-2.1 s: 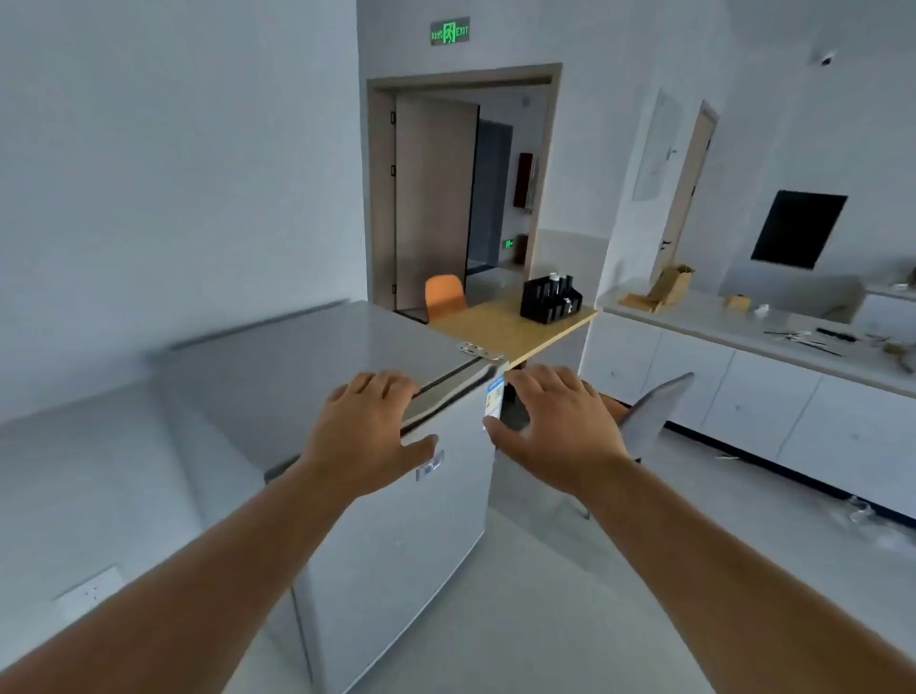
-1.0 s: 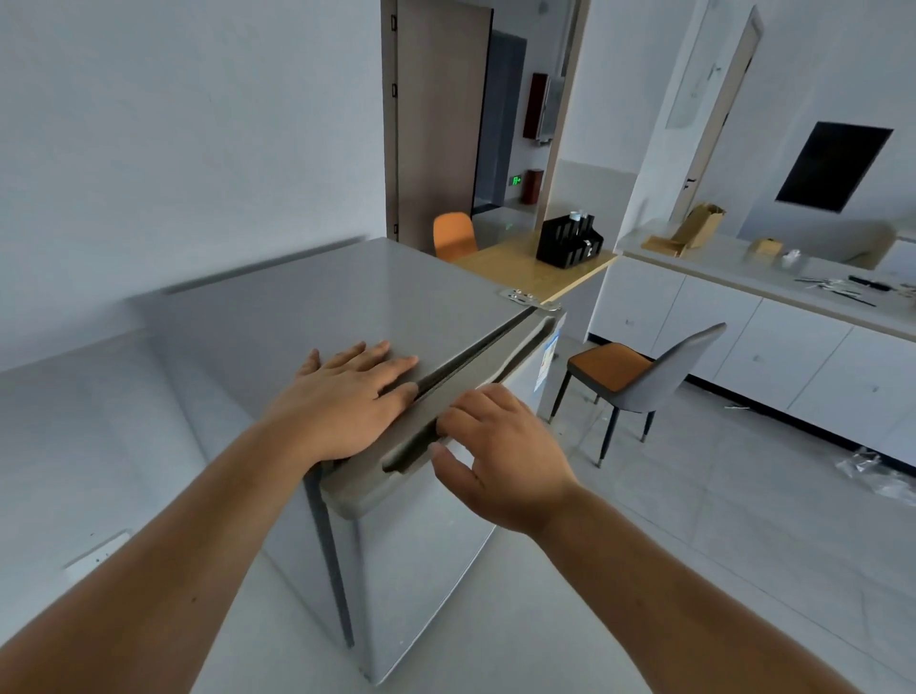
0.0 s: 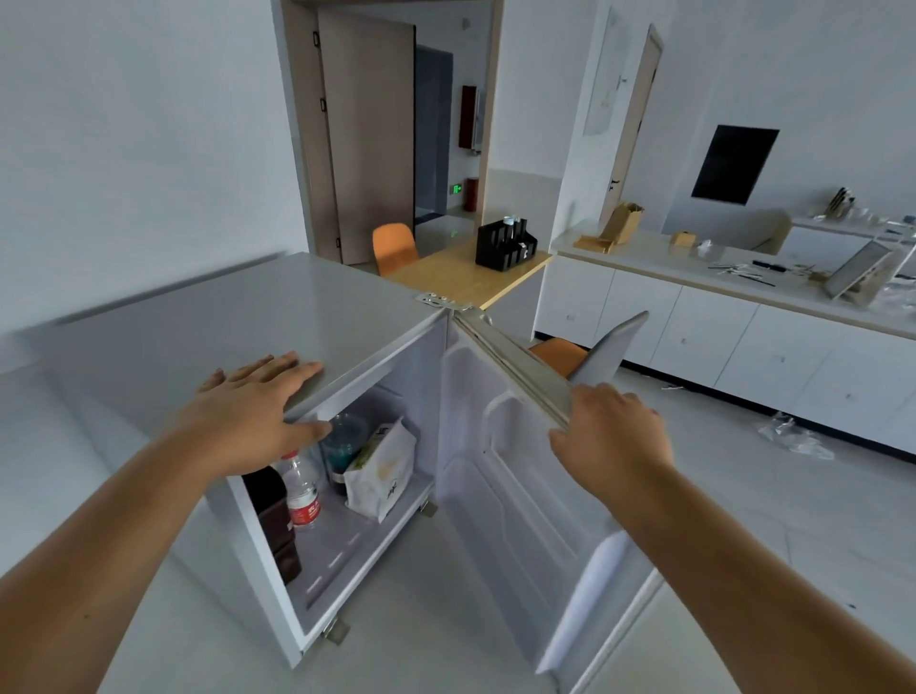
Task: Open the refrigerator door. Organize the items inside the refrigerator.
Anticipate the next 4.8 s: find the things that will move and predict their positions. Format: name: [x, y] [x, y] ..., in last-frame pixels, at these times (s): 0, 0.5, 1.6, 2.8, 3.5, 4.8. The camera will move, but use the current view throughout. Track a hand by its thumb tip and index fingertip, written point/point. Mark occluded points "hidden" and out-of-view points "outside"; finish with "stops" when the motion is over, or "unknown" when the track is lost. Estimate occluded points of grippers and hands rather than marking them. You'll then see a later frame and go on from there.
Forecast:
gray refrigerator door: [537, 494] [574, 474] [460, 407] stops
white and yellow bread package: [381, 469] [381, 469] [381, 469] [373, 435] [360, 439] [360, 439]
left hand: [333, 415]/[316, 349] [332, 414]/[313, 345] [399, 467]/[390, 457] [405, 469]/[382, 466] [377, 475]/[352, 464] [362, 480]/[341, 468]
right hand: [560, 424]/[578, 419] [622, 406]/[625, 385] [403, 440]/[410, 421] [397, 433]/[395, 423] [334, 455]/[347, 412] [334, 463]/[332, 419]

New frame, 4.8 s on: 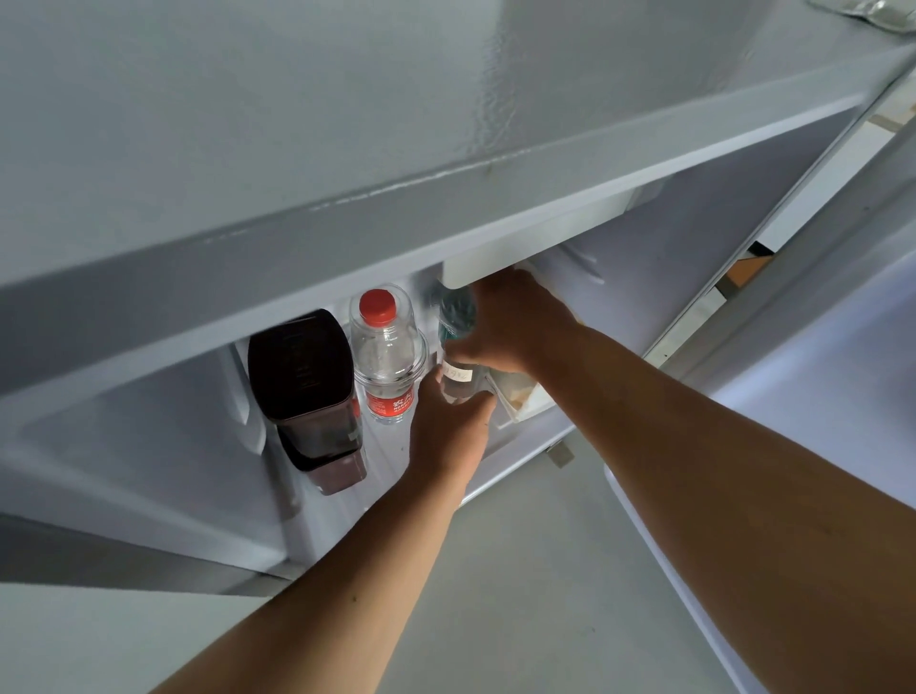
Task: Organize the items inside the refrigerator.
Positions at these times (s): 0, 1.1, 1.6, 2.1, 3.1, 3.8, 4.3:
jar with teal lid: [459, 351] [454, 369] [454, 369] [458, 330] [457, 325] [455, 361] [455, 361]
clear plastic cup: [459, 310] hidden [465, 303] [486, 305] [491, 298] [470, 448] [417, 457]
left hand: [483, 396]/[456, 360] [438, 419]/[387, 380] [453, 424]/[428, 413] [469, 322]/[483, 336] [465, 315]/[482, 324] [448, 458]/[459, 465] [423, 478]/[403, 463]
right hand: [447, 353]/[463, 276] [361, 341]/[380, 273] [443, 271]/[450, 288] [490, 267]/[503, 260] [473, 342]/[498, 288] [453, 496]/[472, 422] [427, 488]/[431, 434]

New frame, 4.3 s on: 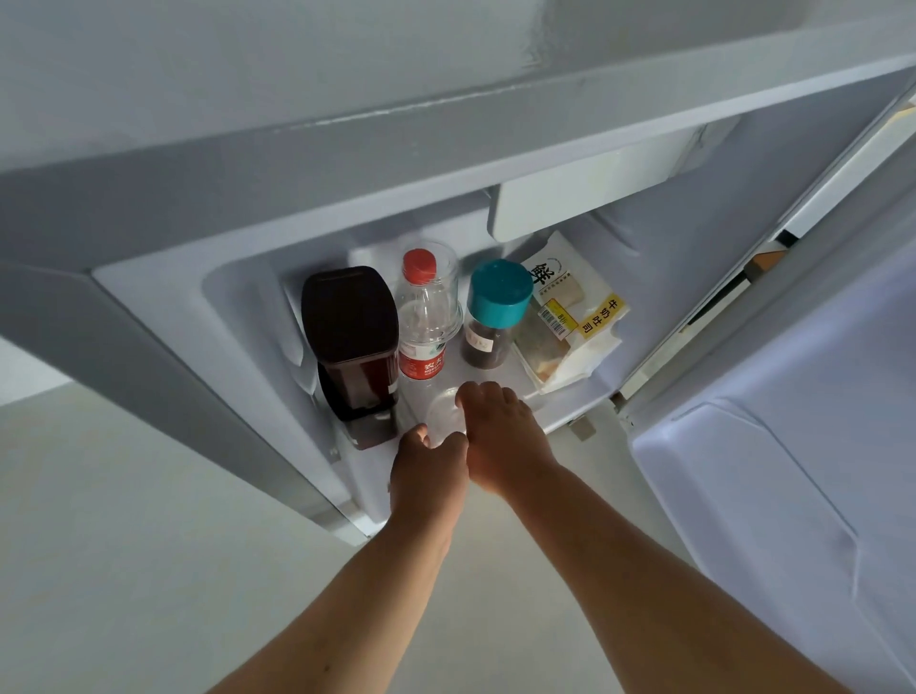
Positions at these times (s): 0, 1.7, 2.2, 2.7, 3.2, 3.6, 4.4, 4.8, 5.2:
jar with teal lid: [495, 310] [495, 310] [495, 310] [495, 310] [495, 310] [495, 310] [533, 351] [549, 349] [549, 343]
water bottle with red cap: [421, 318] [437, 319] [438, 310] [441, 308] [467, 302] [458, 300] [464, 293] [468, 296] [485, 292]
clear plastic cup: [449, 415] hidden hidden [475, 429] stops
clear plastic cup: [429, 293] [438, 287] [436, 279] [439, 281] [470, 275] [459, 278] [467, 280] [472, 283] [485, 282]
left hand: [454, 435]/[434, 423] [475, 369]/[446, 337] unknown
right hand: [455, 448]/[461, 398] [419, 343]/[455, 297] [411, 340]/[456, 290] [414, 313]/[465, 281] [447, 282]/[493, 264] [446, 292]/[486, 252] [517, 372]/[514, 310] [525, 373]/[530, 303] [512, 360]/[535, 297]

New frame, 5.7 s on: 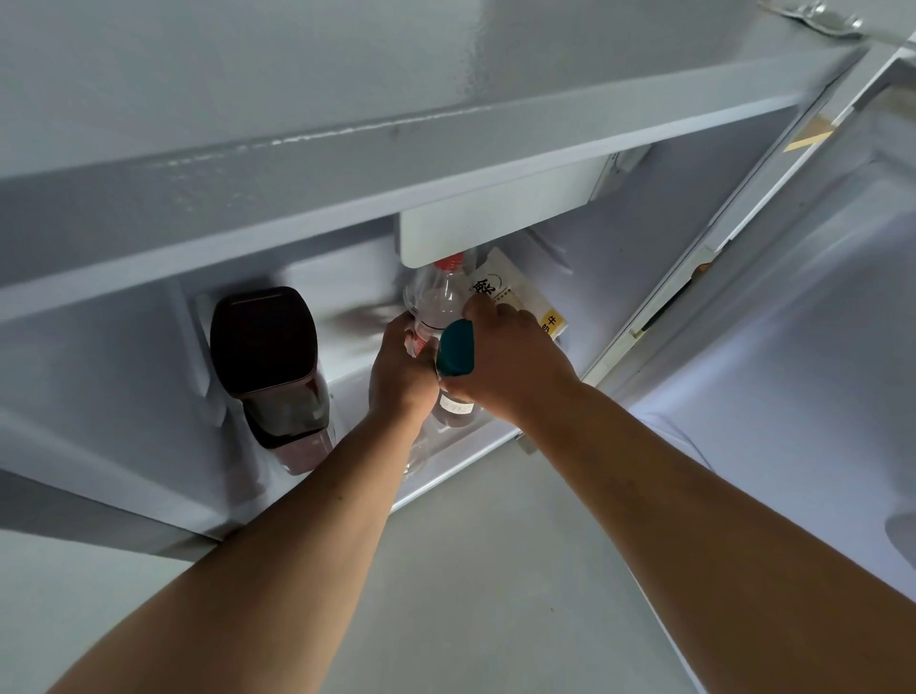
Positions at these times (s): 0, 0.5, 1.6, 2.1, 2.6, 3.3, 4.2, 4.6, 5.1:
jar with teal lid: [458, 372] [438, 387] stops
water bottle with red cap: [437, 308] [412, 313] stops
clear plastic cup: [415, 455] [415, 455] [415, 455] [415, 455] [415, 455] [415, 455] [385, 454] [391, 454] [406, 448]
dark brown lidded container: [269, 359] [269, 359] [360, 323] [359, 346] [348, 363] [348, 375] stops
left hand: [435, 349]/[426, 311] [397, 398]/[379, 374] [372, 360]/[392, 358] [377, 379]/[398, 378] [375, 396]/[383, 386] [405, 451]/[400, 427] [394, 507]/[403, 489] [399, 498]/[401, 484] [412, 491]/[409, 469]
right hand: [442, 378]/[470, 313] [398, 326]/[412, 333] [374, 302]/[390, 324] [395, 343]/[394, 324] [378, 366]/[391, 359] [363, 357]/[380, 354] [368, 360]/[376, 362] [371, 360]/[376, 372] [455, 454]/[453, 439]

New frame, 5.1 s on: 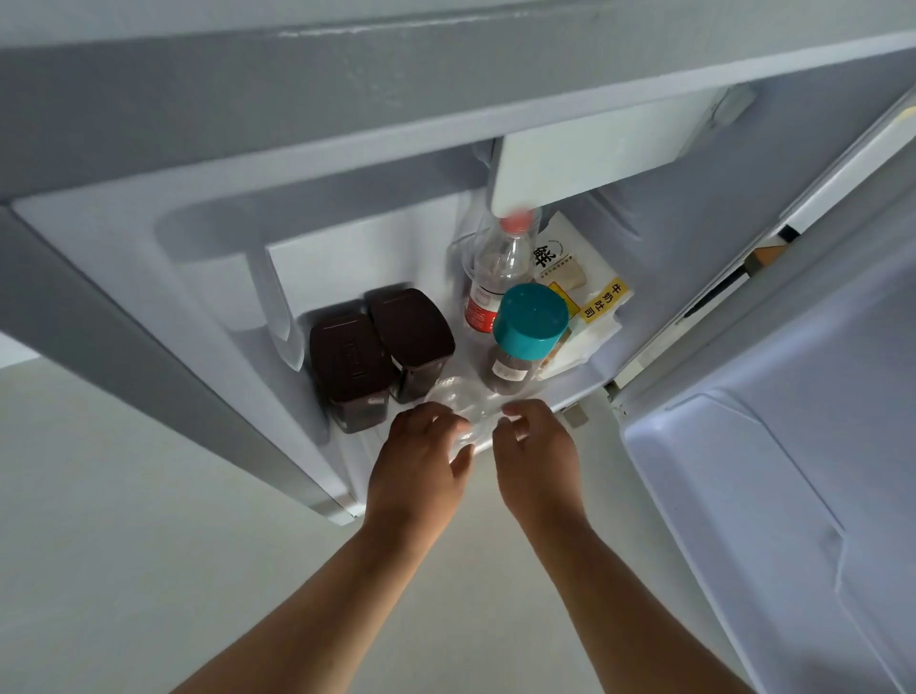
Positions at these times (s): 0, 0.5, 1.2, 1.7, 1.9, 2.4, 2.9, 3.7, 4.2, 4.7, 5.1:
clear plastic cup: [462, 408] [460, 408] [468, 407] [435, 296] [430, 296] [430, 302] [439, 301] [384, 316] [364, 314] [350, 322] [345, 322]
clear plastic cup: [498, 250] [498, 250] [498, 250] [498, 250] [501, 246] [500, 227] [516, 224] [418, 264] [396, 270] [368, 276] [380, 277]
left hand: [463, 452]/[461, 430] [452, 411]/[434, 407] [455, 392]/[443, 394] [423, 298]/[430, 301] [419, 296]/[418, 293] [419, 309]/[420, 308] [425, 304]/[432, 297] [378, 317]/[382, 310] [363, 329]/[333, 321] [393, 363]/[355, 325] [442, 387]/[436, 374]
right hand: [508, 418]/[506, 404] [471, 410]/[489, 396] [480, 422]/[482, 403] [520, 258]/[559, 228] [483, 244]/[524, 213] [511, 207]/[539, 195] [537, 200]/[556, 184] [405, 278]/[443, 220] [378, 273]/[412, 254] [344, 303]/[381, 251] [380, 304]/[423, 244]

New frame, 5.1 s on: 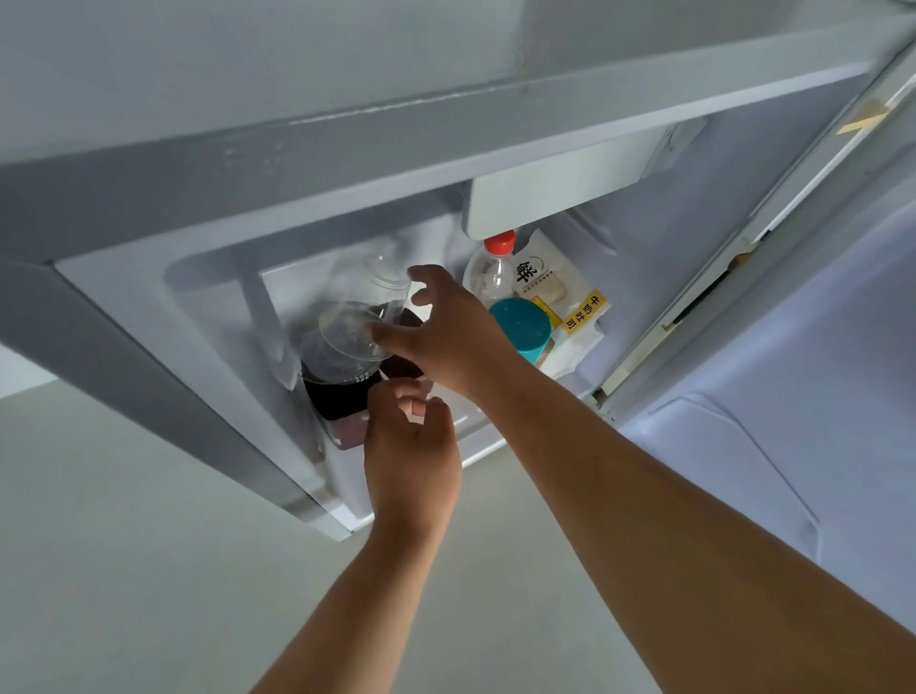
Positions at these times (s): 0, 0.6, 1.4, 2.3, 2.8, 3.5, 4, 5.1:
jar with teal lid: [518, 336] [518, 336] [514, 334] [470, 337] [471, 332] [468, 335] [450, 304] [449, 308]
water bottle with red cap: [490, 276] [490, 276] [490, 276] [490, 276] [490, 276] [506, 272] [509, 307] [504, 303]
clear plastic cup: [368, 298] [324, 319] stops
left hand: [431, 401]/[425, 388] [389, 386]/[387, 370] [502, 384]/[491, 376] [494, 396]/[480, 386] [504, 396]/[490, 372] [503, 388]/[491, 361] [480, 366]/[465, 344] [431, 417]/[423, 401]
right hand: [368, 324]/[408, 265] [330, 347]/[346, 297] [486, 342]/[542, 299] [449, 348]/[483, 299] [451, 322]/[496, 291] [487, 272]/[521, 228] [499, 301]/[520, 252] [459, 361]/[471, 367]

